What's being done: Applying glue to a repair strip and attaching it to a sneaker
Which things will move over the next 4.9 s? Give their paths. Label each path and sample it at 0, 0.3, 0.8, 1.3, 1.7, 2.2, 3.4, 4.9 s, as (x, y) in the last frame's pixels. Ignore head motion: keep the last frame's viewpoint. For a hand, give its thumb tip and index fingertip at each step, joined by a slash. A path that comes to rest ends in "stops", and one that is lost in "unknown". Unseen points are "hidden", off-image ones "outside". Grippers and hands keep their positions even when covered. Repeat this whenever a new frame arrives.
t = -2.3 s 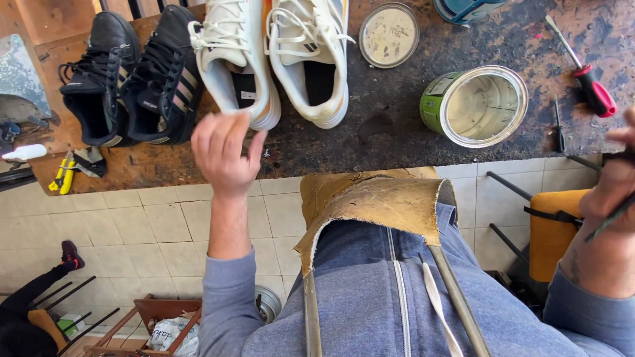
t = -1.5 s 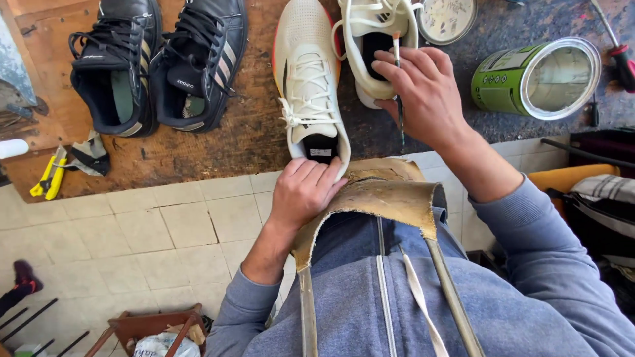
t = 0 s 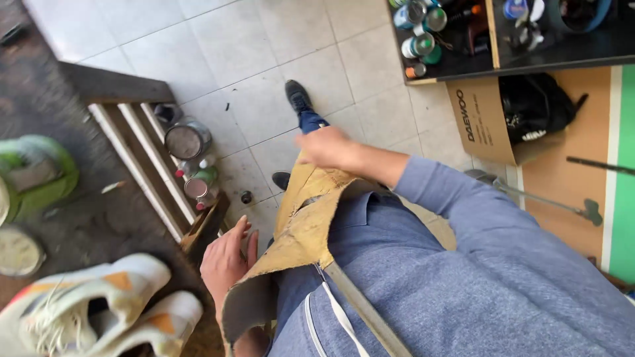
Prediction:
left hand: (253, 232)/(244, 220) (314, 147)/(306, 132) (386, 16)/(386, 3) outside outside (334, 132)/(330, 130) (363, 322)/(365, 315) (312, 314)/(309, 304)
right hand: (296, 167)/(301, 148) (392, 103)/(397, 95) outside (382, 8)/(383, 10) (378, 1)/(377, 3) (364, 53)/(361, 50) outside unknown

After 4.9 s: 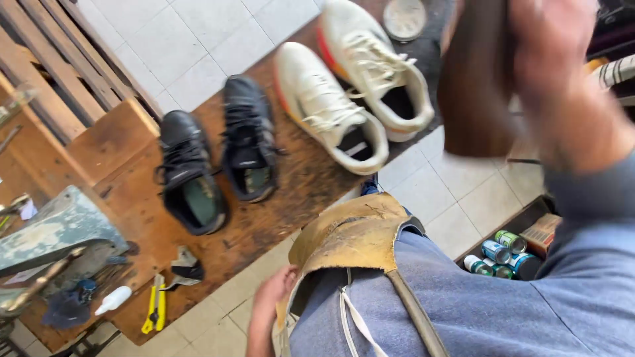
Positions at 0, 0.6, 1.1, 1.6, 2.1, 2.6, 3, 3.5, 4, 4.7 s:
white sneaker with red trim and tongue logo: (375, 69) (369, 67) (366, 59) (385, 60) (377, 69) (379, 69) (379, 64) (375, 73) stops
brown shoe last: hidden (535, 177) (516, 142) (407, 104) (404, 101) hidden hidden hidden hidden hidden
left hand: (293, 274)/(296, 266) (389, 73)/(385, 74) (387, 69)/(373, 65) (401, 74)/(388, 69) (406, 73)/(394, 70) (405, 82)/(394, 80) (413, 79)/(409, 70) (336, 76)/(379, 23) (349, 82)/(382, 33) (363, 55)/outside

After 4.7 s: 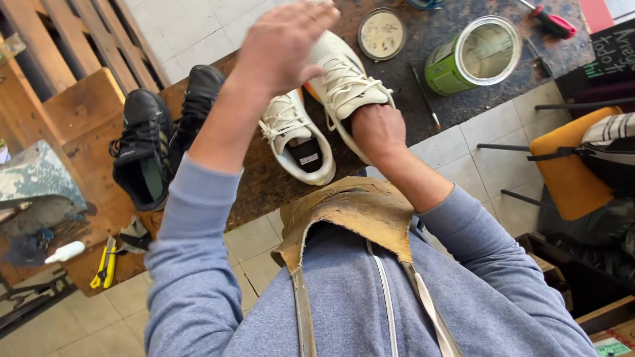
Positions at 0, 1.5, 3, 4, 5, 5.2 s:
thin dark-handled glue brush: (425, 95) (425, 95) (500, 189) (480, 161) (486, 154) (482, 133)
curved black repair strip: hidden hidden hidden (449, 160) (449, 147) (452, 126)
left hand: (319, 72)/(333, 14) (273, 189)/(259, 165) (380, 111)/(379, 91) (433, 156)/(436, 143) (407, 111)/(407, 109) (388, 96)/(388, 96)
right hand: (362, 113)/(359, 109) (426, 138)/(426, 132) (478, 180)/(473, 179) (448, 163)/(453, 152) (456, 149)/(467, 148) (455, 130)/(466, 130)

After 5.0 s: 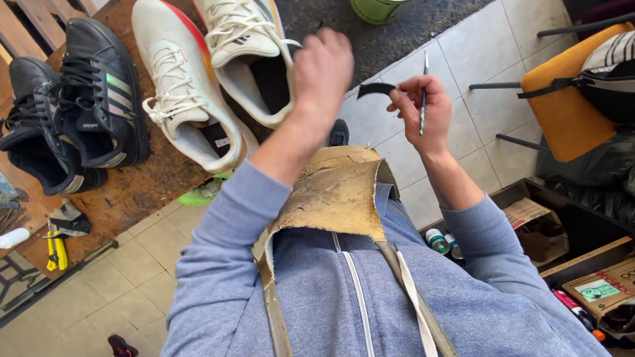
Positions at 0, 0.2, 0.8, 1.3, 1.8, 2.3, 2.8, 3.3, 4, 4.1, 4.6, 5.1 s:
thin dark-handled glue brush: (424, 94) (420, 69) (426, 92) (256, 60) (175, 7) (181, 11) (170, 6) (170, 5) (172, 6) (171, 7) outside (171, 7)
curved black repair strip: (375, 89) (374, 63) (371, 54) stops
curved black repair strip: hidden hidden hidden (205, 85) (146, 38) (153, 39) (147, 39) (151, 42) (152, 44) stops
left hand: (331, 49)/(333, 48) (317, 33)/(317, 33) (323, 43)/(325, 36) (214, 98)/(205, 70) (134, 38)/(122, 25) (145, 41)/(134, 29) (141, 46)/(126, 31) (145, 51)/(124, 33) (145, 53)/(127, 36) (145, 53)/(127, 37) (137, 48)/(122, 31) (153, 60)/(136, 47)
right hand: (392, 91)/(404, 89) (390, 68)/(402, 67) (402, 82)/(411, 77) (221, 85)/(219, 79) (168, 27)/(151, 15) (171, 27)/(154, 16) (166, 32)/(149, 16) (174, 35)/(161, 21) (183, 47)/(166, 21) (182, 47)/(167, 24) (177, 39)/(163, 18) (181, 49)/(166, 22)

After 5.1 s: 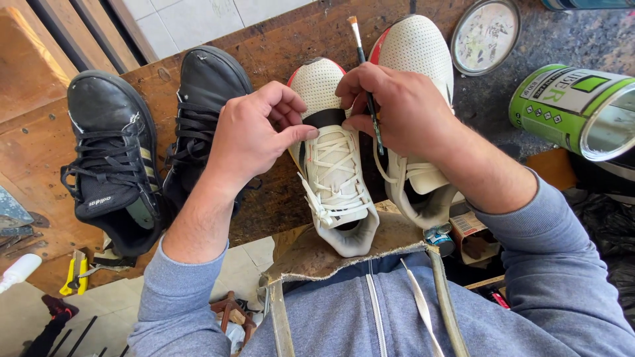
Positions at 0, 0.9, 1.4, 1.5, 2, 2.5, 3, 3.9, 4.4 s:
thin dark-handled glue brush: (367, 87) (452, 279) (607, 236) outside outside outside (611, 219) (605, 235) (592, 245)
curved black repair strip: (324, 118) (368, 254) (429, 251) (434, 246) (462, 217) (505, 240) (547, 263) (571, 279) (555, 288)
left hand: (318, 135)/(302, 115) (367, 264)/(363, 246) (425, 255)/(430, 246) (459, 249)/(464, 240) (469, 230)/(463, 207) (505, 256)/(496, 239) (538, 278)/(531, 260) (572, 296)/(581, 296) (572, 299)/(550, 292)
right hand: (349, 124)/(347, 96) (409, 278)/(407, 288) (564, 269)/(550, 232) (627, 277)/(592, 231) outside outside (563, 254)/(579, 248) (559, 266)/(573, 271) (560, 275)/(571, 279)

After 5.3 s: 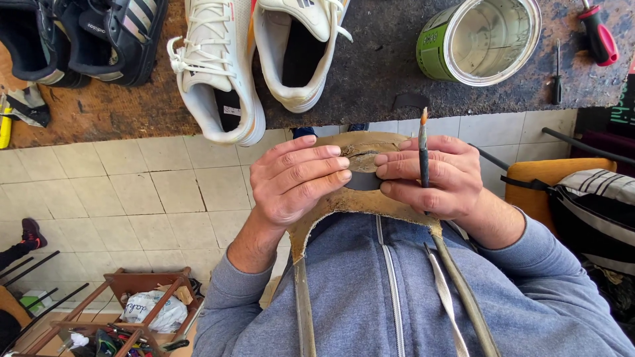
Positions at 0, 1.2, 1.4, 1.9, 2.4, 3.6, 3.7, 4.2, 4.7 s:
thin dark-handled glue brush: (424, 161) (475, 166) (472, 170) (497, 172) (622, 106) (520, 40) (543, 36) (634, 49) (508, 181)
curved black repair strip: (363, 181) (362, 139) (382, 122) (387, 125) (367, 123) (367, 115) (368, 115) (376, 106) (383, 110)
left hand: (337, 173)/(350, 175) (368, 149)/(367, 134) (399, 134)/(386, 117) (381, 137)/(385, 115) (364, 129)/(365, 116) (363, 123)/(359, 107) (362, 123)/(360, 107) (367, 116)/(363, 98) (370, 121)/(369, 95)
right hand: (407, 200)/(378, 191) (469, 183)/(458, 160) (459, 176)/(457, 160) (491, 176)/(488, 165) (618, 100)/(605, 98) (515, 32)/(510, 37) (545, 22)/(531, 33) outside (530, 188)/(522, 175)

